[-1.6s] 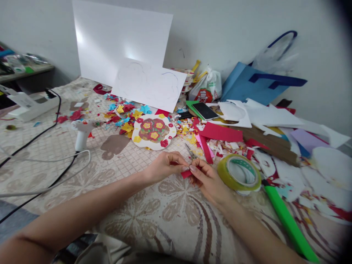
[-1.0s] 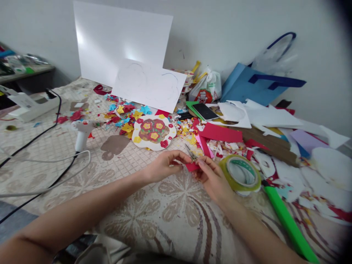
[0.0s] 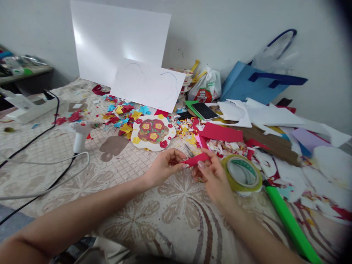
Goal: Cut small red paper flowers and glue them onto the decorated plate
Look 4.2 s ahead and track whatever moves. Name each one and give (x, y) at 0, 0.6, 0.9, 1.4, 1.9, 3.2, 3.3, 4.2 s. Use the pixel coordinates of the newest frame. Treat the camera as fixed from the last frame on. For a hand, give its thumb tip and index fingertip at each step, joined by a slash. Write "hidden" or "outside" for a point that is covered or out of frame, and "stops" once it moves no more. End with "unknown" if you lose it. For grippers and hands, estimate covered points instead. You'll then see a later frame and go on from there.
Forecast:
red paper strip: (197, 159) (200, 165) (199, 166) (197, 161) (197, 161) (200, 166) stops
left hand: (190, 166)/(185, 160) (190, 169)/(184, 167) (190, 170)/(182, 162) (190, 168)/(183, 163) (191, 169)/(185, 167) (190, 172)/(188, 172) (189, 171)/(187, 172) (190, 172)/(184, 174)
right hand: (199, 162)/(201, 151) (191, 167)/(191, 170) (191, 168)/(189, 170) (187, 171)/(189, 173) (191, 168)/(190, 170) stops

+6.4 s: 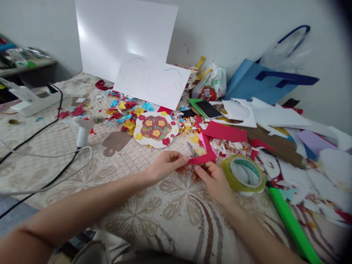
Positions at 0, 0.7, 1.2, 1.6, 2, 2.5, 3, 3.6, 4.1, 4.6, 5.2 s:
red paper strip: (201, 159) (201, 160) (198, 154) (199, 154) (195, 149) (203, 161) (195, 144) stops
gold-handled scissors: (195, 154) (195, 154) (195, 154) (198, 163) (206, 158) (212, 156) (210, 154) (196, 171) stops
left hand: (191, 159)/(188, 167) (194, 168)/(189, 165) (188, 158)/(185, 163) (190, 158)/(185, 163) (188, 154)/(183, 160) (194, 164)/(190, 168) (186, 150)/(183, 153) stops
right hand: (194, 165)/(195, 171) (193, 166)/(195, 172) (201, 165)/(200, 163) (202, 165)/(203, 162) (205, 157)/(204, 156) (201, 161)/(205, 166) (208, 159)/(204, 165) (198, 175)/(193, 186) stops

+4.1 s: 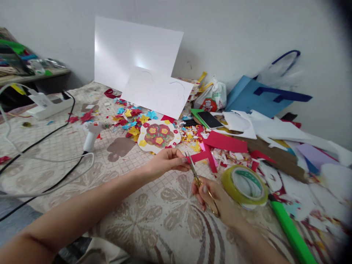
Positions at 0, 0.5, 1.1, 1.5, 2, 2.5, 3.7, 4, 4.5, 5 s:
red paper strip: (199, 156) (198, 156) (198, 155) (192, 164) (191, 169) (191, 169) (191, 169) (191, 169) hidden hidden
gold-handled scissors: (197, 180) (197, 180) (197, 179) (201, 175) (196, 168) stops
small red paper piece: hidden hidden hidden hidden (188, 167) (194, 176) (193, 176) (192, 177) (192, 173) (194, 172)
left hand: (189, 160)/(184, 162) (189, 160)/(183, 162) (189, 159)/(183, 161) (188, 158)/(183, 161) (191, 169)/(189, 170) (194, 177)/(192, 179) (194, 180)/(192, 178) (190, 178)/(190, 174) (190, 177)/(191, 174) (192, 175)/(192, 173)
right hand: (199, 183)/(195, 195) (198, 184)/(196, 196) (197, 183)/(196, 196) (194, 177)/(199, 187) (203, 173)/(198, 170) (197, 177)/(197, 178) (197, 179)/(195, 180) (196, 176)/(196, 179) (198, 180)/(196, 173) (199, 179)/(196, 176)

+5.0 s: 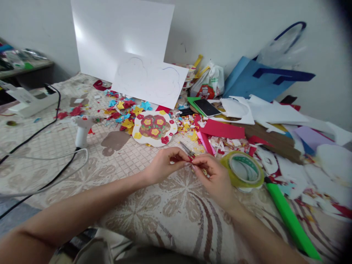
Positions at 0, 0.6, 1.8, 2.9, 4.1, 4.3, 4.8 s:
small red paper piece: (190, 161) (191, 160) (191, 161) (191, 161) (192, 168) stops
left hand: (189, 163)/(189, 162) (189, 163)/(188, 160) (192, 166)/(187, 159) (192, 165)/(191, 169) (192, 168)/(187, 167) (191, 168)/(188, 168) (191, 172)/(187, 170)

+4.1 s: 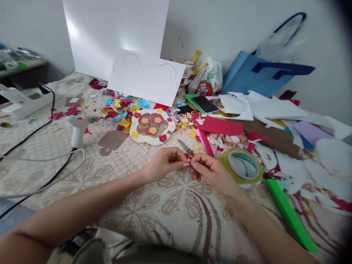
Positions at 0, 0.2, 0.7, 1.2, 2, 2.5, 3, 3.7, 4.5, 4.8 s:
left hand: (190, 165)/(185, 165) (189, 166)/(186, 166) (189, 169)/(185, 168) (188, 169)/(183, 164) (188, 170)/(184, 158) (186, 168)/(183, 157) (186, 167)/(183, 156) (190, 165)/(185, 164) (190, 166)/(187, 168) (190, 165)/(187, 168)

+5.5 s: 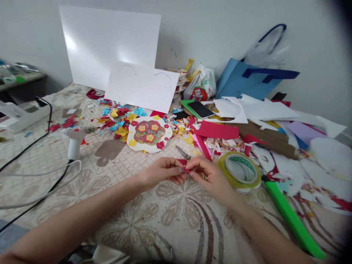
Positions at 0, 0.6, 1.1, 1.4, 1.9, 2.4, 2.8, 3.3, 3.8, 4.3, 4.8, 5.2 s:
left hand: (187, 170)/(185, 174) (188, 171)/(186, 175) (186, 168)/(185, 173) (187, 169)/(186, 173) (188, 173)/(186, 174) (189, 173)/(186, 176) (189, 172)/(188, 176) (189, 174)/(187, 178) (189, 174)/(186, 176) (189, 177)/(186, 177) (189, 169)/(184, 177) (188, 167)/(182, 176)
right hand: (193, 173)/(188, 171) (189, 169)/(188, 170) (191, 171)/(187, 174) (189, 170)/(188, 171) (190, 167)/(188, 165) (188, 169)/(190, 173) (188, 169)/(189, 169) (189, 170)/(188, 171) (190, 165)/(188, 169) (187, 172)/(188, 176) stops

